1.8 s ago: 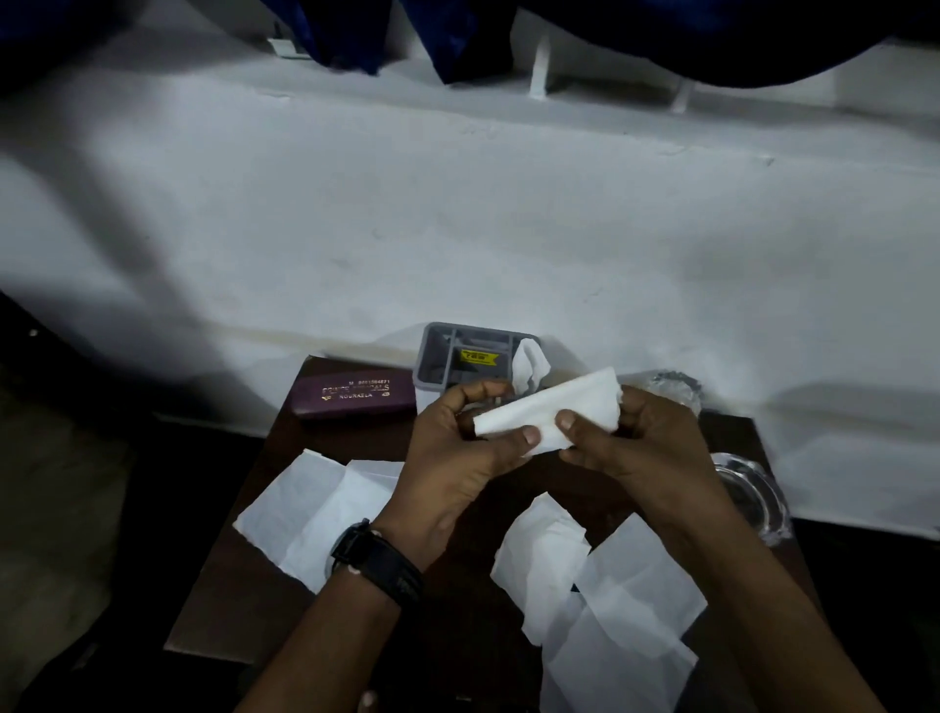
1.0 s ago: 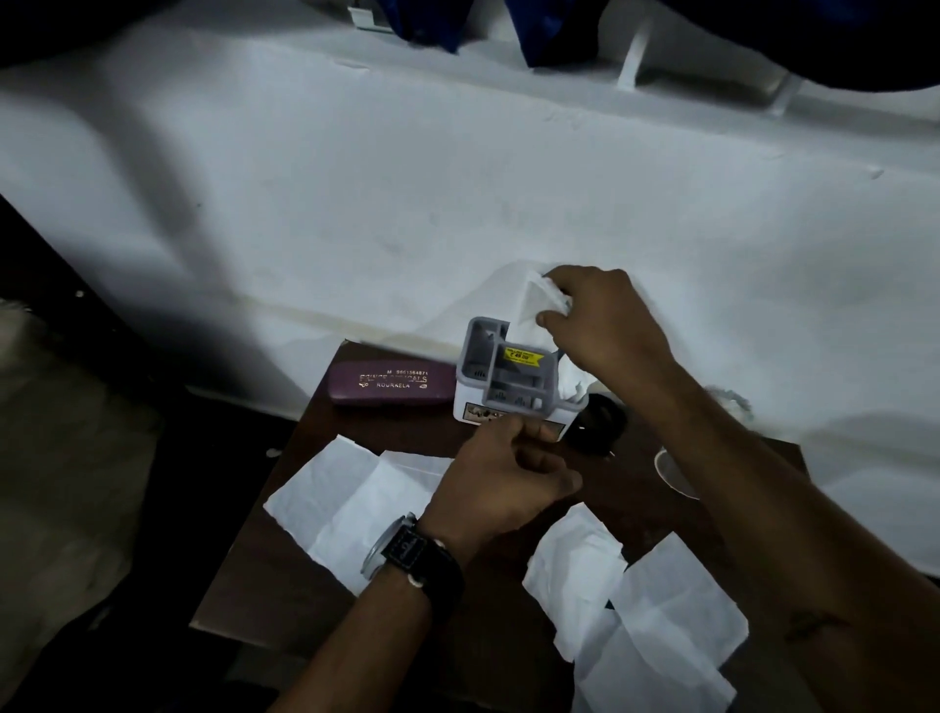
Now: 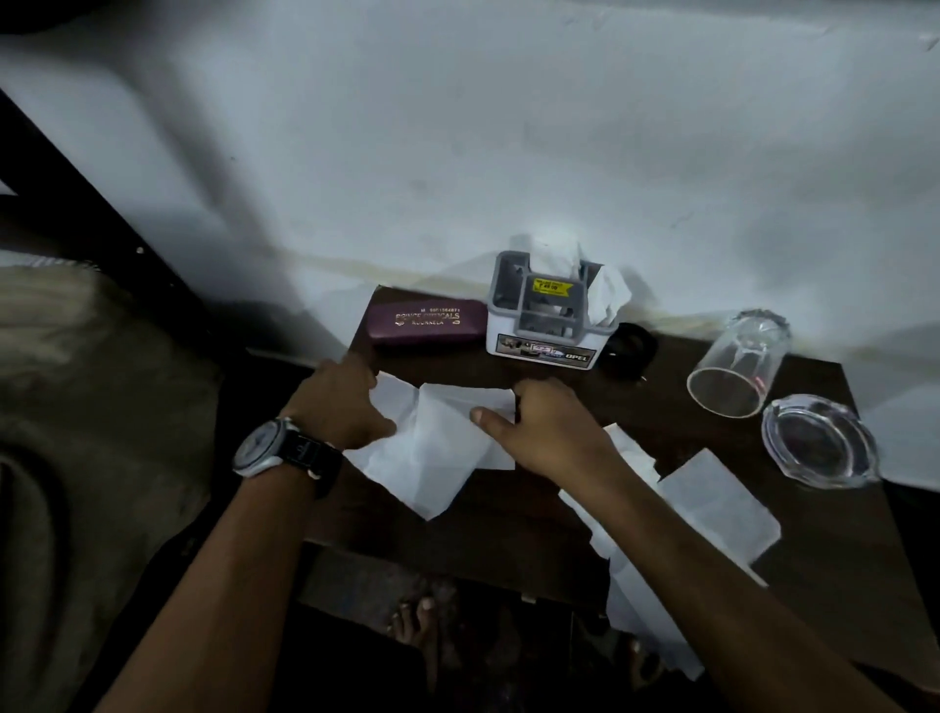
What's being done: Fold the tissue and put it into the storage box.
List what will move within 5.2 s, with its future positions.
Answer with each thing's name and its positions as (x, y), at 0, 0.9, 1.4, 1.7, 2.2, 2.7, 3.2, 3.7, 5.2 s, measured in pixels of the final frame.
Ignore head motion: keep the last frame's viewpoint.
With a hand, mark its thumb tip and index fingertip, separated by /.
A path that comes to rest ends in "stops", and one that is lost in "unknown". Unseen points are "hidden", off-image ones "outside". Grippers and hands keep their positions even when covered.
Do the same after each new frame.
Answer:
small bunch of white tissues: (433, 441) (446, 452) (441, 464) (444, 463) (448, 465) (445, 463) (444, 453) (433, 439) (534, 368)
left hand: (391, 431)/(371, 384) (420, 450)/(390, 393) (386, 431)/(389, 397) (384, 430)/(391, 395) (382, 428)/(393, 393) (388, 433)/(396, 395) (409, 417)/(420, 414) (447, 406)/(433, 410) (493, 348)/(499, 291)
right hand: (474, 412)/(514, 417) (485, 367)/(486, 359) (458, 431)/(461, 429) (475, 433)/(477, 434) (454, 450)/(450, 427) (451, 455)/(475, 420) (455, 442)/(455, 434) (431, 417)/(435, 403) (559, 370)/(545, 347)

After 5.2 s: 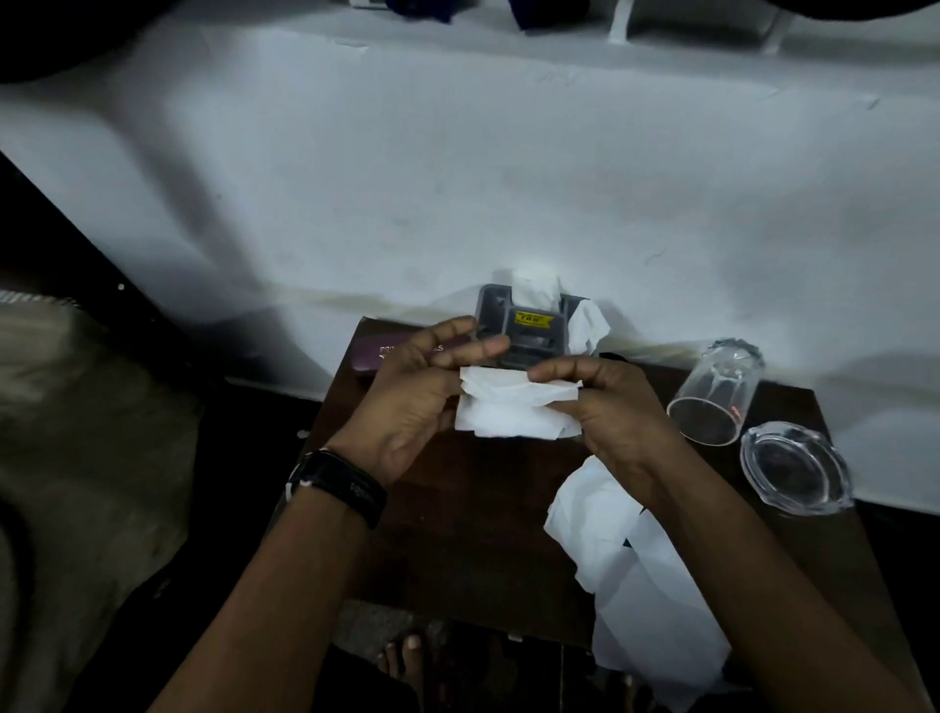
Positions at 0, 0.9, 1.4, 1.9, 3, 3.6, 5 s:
small bunch of white tissues: (515, 403) (544, 351) (504, 311) (497, 312) stops
stack of white tissues: (632, 573) (632, 573) (632, 573) (632, 573) (704, 608) (685, 594) (689, 453)
left hand: (475, 383)/(480, 327) (482, 359)/(458, 331) (465, 348)/(449, 336) (475, 352)/(466, 348) (596, 499)/(591, 453) (580, 501)/(575, 446) (600, 389)/(613, 374)
right hand: (540, 403)/(526, 382) (559, 344)/(581, 305) (518, 300)/(518, 262) (494, 307)/(519, 273) (687, 550)/(667, 488) (620, 492)/(623, 465) (644, 416)/(648, 421)

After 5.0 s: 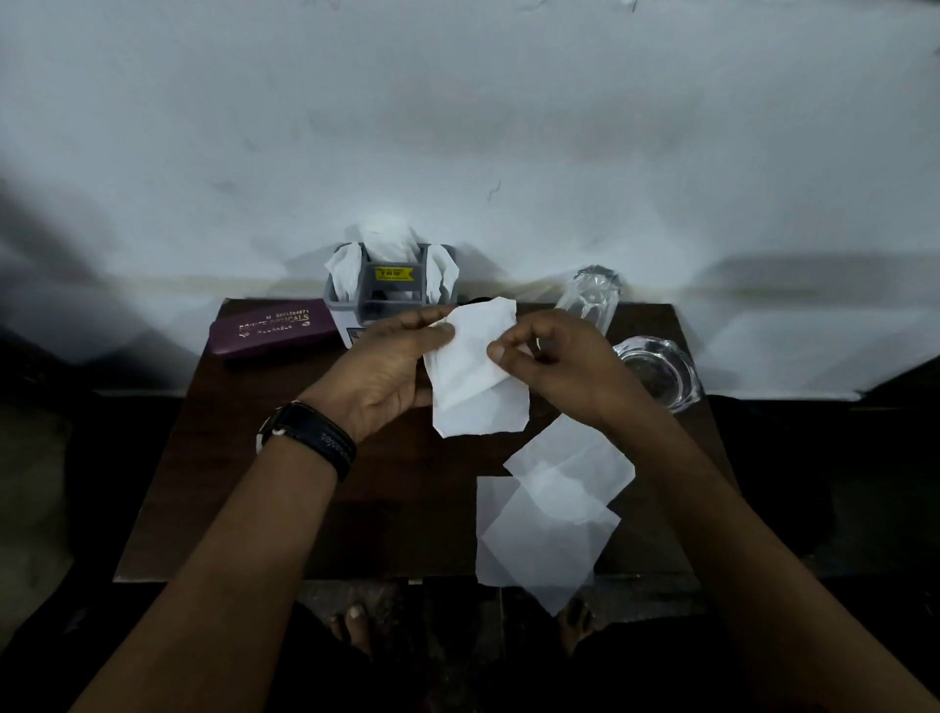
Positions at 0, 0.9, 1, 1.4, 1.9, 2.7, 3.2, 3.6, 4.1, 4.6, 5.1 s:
stack of white tissues: (477, 369) (488, 352) (488, 349) (488, 350) (472, 365) (495, 352) (461, 345) (463, 347) (472, 373) (492, 386) (493, 370)
left hand: (453, 330)/(468, 315) (487, 343)/(489, 316) (484, 348)/(485, 315) (485, 349)/(481, 317) (467, 360)/(462, 331) (487, 348)/(495, 322) (453, 344)/(444, 310) (452, 341)/(445, 312) (432, 329)/(430, 300) (473, 375)/(490, 353) (465, 339)/(480, 332)
right hand: (490, 349)/(497, 353) (507, 330)/(531, 294) (506, 333)/(531, 292) (514, 333)/(538, 292) (546, 454)/(524, 431) (498, 330)/(508, 327) (510, 446)/(528, 394) (488, 472)/(490, 438) (525, 386)/(509, 360) (517, 376)/(512, 343) (524, 350)/(526, 331)

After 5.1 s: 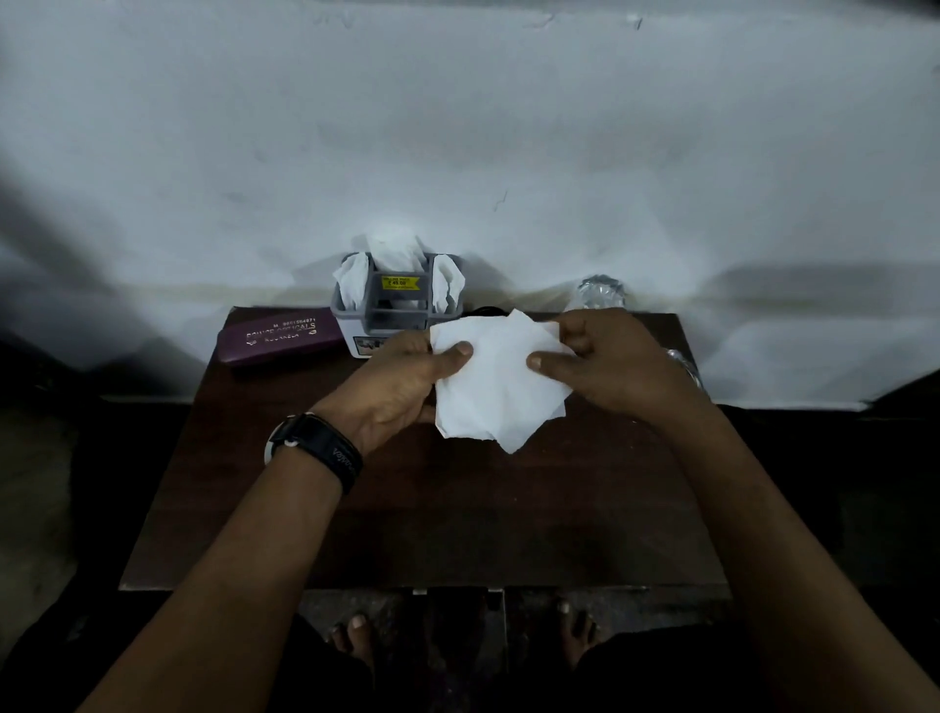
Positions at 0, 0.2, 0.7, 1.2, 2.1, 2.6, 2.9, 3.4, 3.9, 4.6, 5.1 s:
stack of white tissues: (499, 379) (494, 364) (496, 400) (505, 406) (495, 362) (489, 361) (485, 362) (488, 362) (492, 354) (461, 352) (411, 289)
left hand: (471, 349)/(485, 341) (456, 341)/(469, 334) (474, 365)/(493, 360) (496, 372)/(515, 366) (482, 365)/(491, 326) (490, 374)/(493, 325) (489, 374)/(495, 327) (455, 361)/(469, 322) (444, 341)/(477, 331) (459, 356)/(450, 318) (381, 427)/(359, 398)
right hand: (530, 360)/(532, 340) (570, 320)/(565, 311) (529, 393)/(515, 377) (528, 365)/(514, 338) (515, 361)/(512, 338) (500, 353)/(504, 318) (501, 358)/(486, 324) (526, 363)/(514, 346) (532, 357)/(515, 342) (465, 341)/(483, 288) (424, 273)/(419, 200)

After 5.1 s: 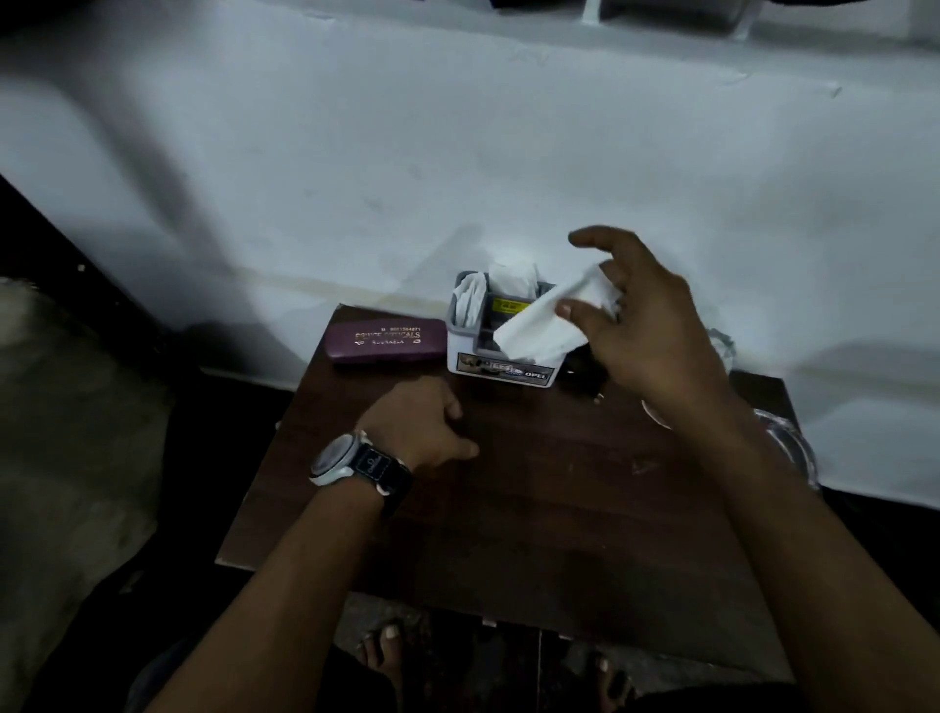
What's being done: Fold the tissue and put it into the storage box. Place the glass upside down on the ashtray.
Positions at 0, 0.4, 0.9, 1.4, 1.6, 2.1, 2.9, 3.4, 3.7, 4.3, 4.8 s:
stack of white tissues: (551, 320) (504, 323) (504, 320) (504, 330) (500, 326) (509, 332) (504, 336) (510, 333) stops
maroon glasses case: (386, 340) (386, 340) (386, 340) (386, 340) (386, 340) (386, 340) (386, 340) (386, 340) (366, 339) (390, 326) (390, 326)
left hand: (478, 448)/(457, 414) (469, 430)/(443, 393) (474, 427)/(447, 390) (480, 431)/(452, 393) (483, 430)/(455, 392) (491, 418)/(467, 371) (495, 417)/(469, 373) (461, 431)/(431, 431) (444, 446)/(400, 456) (482, 438)/(474, 457) (673, 432)/(655, 424)
right hand: (562, 305)/(575, 235) (523, 315)/(485, 260) (527, 305)/(481, 248) (534, 323)/(477, 272) (521, 320)/(467, 267) (510, 330)/(481, 269) (521, 338)/(485, 267) (433, 324)/(411, 273) (388, 347)/(380, 327) (432, 355)/(439, 333) (732, 438)/(719, 423)

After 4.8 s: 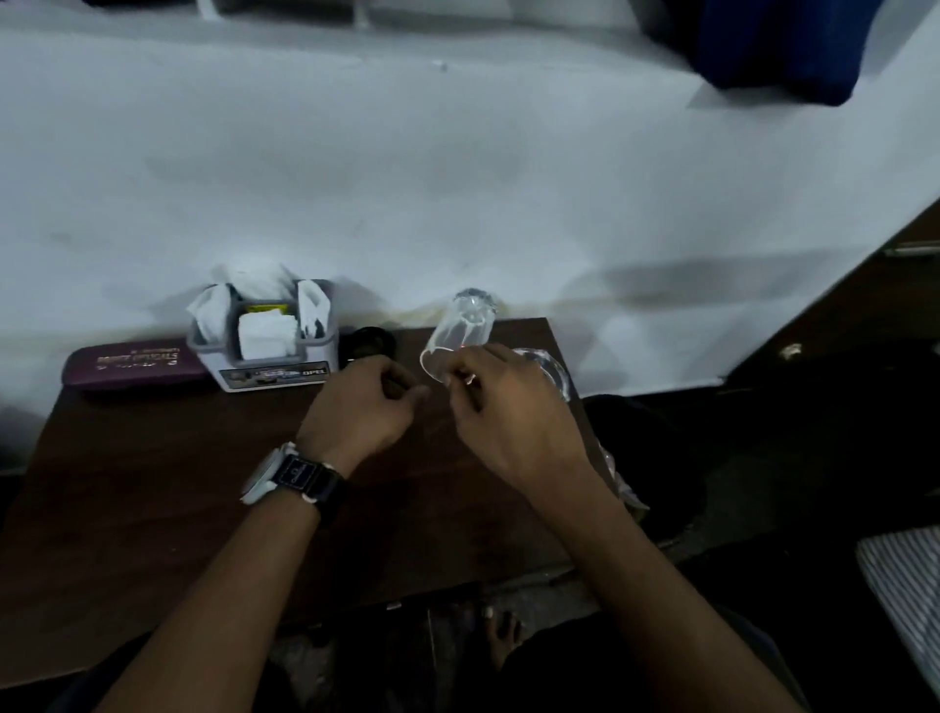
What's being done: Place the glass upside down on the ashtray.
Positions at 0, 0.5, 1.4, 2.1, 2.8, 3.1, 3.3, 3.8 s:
clear drinking glass: (460, 332) (463, 335) (395, 304) (476, 311) (480, 323) (481, 320) (479, 321) (473, 308)
clear glass ashtray: (540, 376) (521, 379) (481, 352) (467, 356) (467, 356) (467, 356) (469, 347) (465, 337)
left hand: (428, 388)/(415, 386) (488, 367)/(427, 315) (423, 292)/(330, 235) (461, 358)/(406, 296) (422, 441)/(417, 367) (422, 439)/(417, 369) (424, 438)/(419, 369) (430, 448)/(419, 376)
right hand: (455, 379)/(448, 369) (492, 406)/(534, 356) (455, 386)/(495, 330) (444, 339)/(487, 275) (450, 343)/(502, 288) (443, 369)/(527, 283) (445, 382)/(522, 297) (442, 369)/(508, 298)

